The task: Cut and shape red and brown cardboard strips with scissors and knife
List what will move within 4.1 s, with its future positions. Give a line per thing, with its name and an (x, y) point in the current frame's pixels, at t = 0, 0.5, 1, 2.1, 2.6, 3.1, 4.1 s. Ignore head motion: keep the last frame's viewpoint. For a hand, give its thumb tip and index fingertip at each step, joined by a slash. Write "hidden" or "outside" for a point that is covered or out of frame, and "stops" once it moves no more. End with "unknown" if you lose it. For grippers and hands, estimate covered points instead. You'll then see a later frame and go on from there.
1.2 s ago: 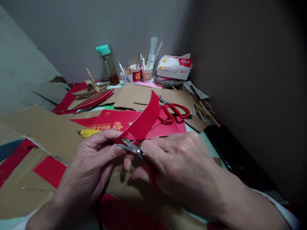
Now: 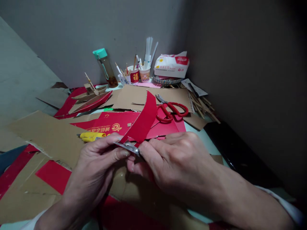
red cardboard strip with square cutout: (141, 128) (140, 128) (136, 130) (128, 130) (125, 133) (126, 135) (119, 132)
small red-handled scissors with slim blades: (138, 152) (138, 152) (142, 152) (156, 139) (151, 147) (156, 138) (152, 145)
left hand: (141, 147)/(133, 150) (140, 151)/(132, 153) (136, 144)/(126, 142) (129, 143)/(124, 140) (104, 127)/(106, 118) (120, 138)/(121, 131) (125, 142)/(115, 135)
right hand: (140, 155)/(149, 163) (133, 158)/(149, 162) (129, 165)/(146, 156) (123, 164)/(138, 129) (120, 173)/(135, 136) (122, 162)/(141, 130) (121, 170)/(137, 138)

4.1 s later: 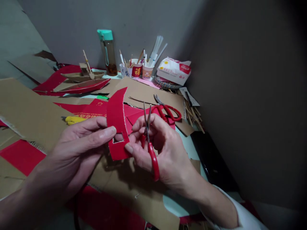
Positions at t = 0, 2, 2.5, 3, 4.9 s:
red cardboard strip with square cutout: (118, 123) (131, 141) (133, 142) (129, 135) (114, 111)
small red-handled scissors with slim blades: (149, 141) (165, 123) (165, 123) (167, 124) (139, 123)
right hand: (113, 161)/(134, 132) (133, 146)/(147, 121) (132, 143)/(146, 121) (130, 143)/(150, 120) (147, 133)/(140, 123)

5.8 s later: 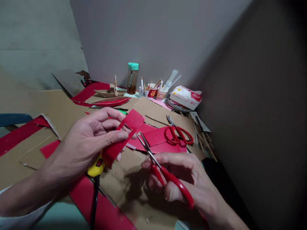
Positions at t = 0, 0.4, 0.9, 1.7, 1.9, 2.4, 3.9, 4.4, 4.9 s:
red cardboard strip with square cutout: (124, 132) (126, 140) (125, 144) (125, 145) (122, 146) (127, 143) (124, 146) (128, 147) (133, 139)
small red-handled scissors with slim blades: (158, 166) (157, 165) (152, 165) (152, 164) (151, 165) (155, 165) (152, 165) (152, 169) (157, 164)
left hand: (132, 130)/(125, 119) (135, 129)/(130, 127) (131, 130)/(129, 138) (124, 131)/(124, 135) (129, 128)/(125, 135) (134, 131)/(126, 138) (134, 131)/(131, 124) (134, 132)/(133, 121) (144, 145)/(137, 122)
right hand: (161, 203)/(147, 170) (158, 193)/(142, 170) (153, 189)/(137, 172) (146, 182)/(143, 175) (142, 193)/(143, 171) (149, 193)/(145, 176) (140, 189)/(150, 182) (145, 187)/(144, 180) (165, 174)/(147, 180)

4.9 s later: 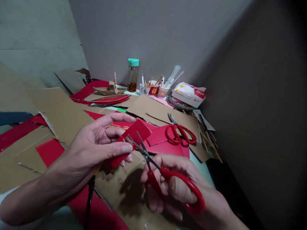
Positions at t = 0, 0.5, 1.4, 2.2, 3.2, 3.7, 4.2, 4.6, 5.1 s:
red cardboard strip with square cutout: (129, 138) (130, 138) (155, 159) (139, 158) (131, 151) (131, 147) (134, 156) stops
small red-handled scissors with slim blades: (154, 166) (154, 165) (168, 141) (169, 159) (151, 161) (149, 163) stops
left hand: (141, 145)/(134, 120) (139, 148)/(134, 108) (155, 161)/(152, 133) (146, 155)/(138, 139) (138, 149)/(128, 137) (143, 143)/(134, 131) (143, 155)/(128, 142) (141, 158)/(127, 146) (143, 155)/(130, 146)
right hand: (163, 180)/(143, 184) (159, 177)/(148, 173) (167, 155)/(162, 141) (157, 172)/(163, 150) (158, 169)/(152, 149) (156, 174)/(146, 156) (156, 172)/(143, 157) (158, 172)/(146, 158) (161, 170)/(150, 171)

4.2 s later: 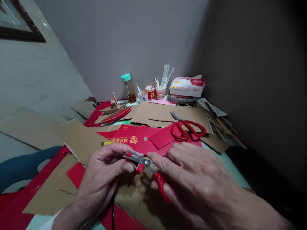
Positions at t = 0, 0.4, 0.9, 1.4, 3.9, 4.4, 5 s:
red cardboard strip with square cutout: (135, 163) (136, 162) (136, 161) (139, 159) (147, 167) (133, 152) (128, 142)
small red-handled scissors with slim blades: (153, 169) (152, 169) (153, 168) (165, 148) (180, 128) (166, 144) (162, 148)
left hand: (141, 161)/(129, 152) (141, 163)/(129, 155) (142, 160)/(132, 155) (145, 160)/(136, 152) (150, 161)/(144, 152) unknown
right hand: (160, 175)/(147, 162) (161, 174)/(149, 163) (167, 172)/(157, 175) (150, 161)/(149, 162) (167, 136)/(176, 129) (153, 158)/(164, 143) (146, 157)/(159, 147)

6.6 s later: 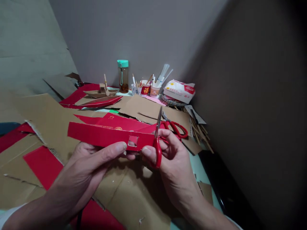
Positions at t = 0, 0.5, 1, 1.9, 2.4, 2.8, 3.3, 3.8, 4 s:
red cardboard strip with square cutout: (110, 137) (116, 160) (121, 168) (114, 145) (113, 144) stops
small red-handled scissors with slim blades: (157, 137) (175, 133) (154, 139) (135, 164) (133, 166) (132, 165) (129, 167) (132, 165) (133, 165)
left hand: (131, 142)/(131, 147) (108, 121)/(111, 125) unknown
right hand: (140, 148)/(151, 136) (165, 153)/(170, 133) (139, 159)/(149, 141) (118, 190)/(124, 173) (113, 193)/(125, 175) (107, 191)/(125, 171) (107, 199)/(122, 176) (120, 184)/(122, 174) (122, 181)/(123, 175)

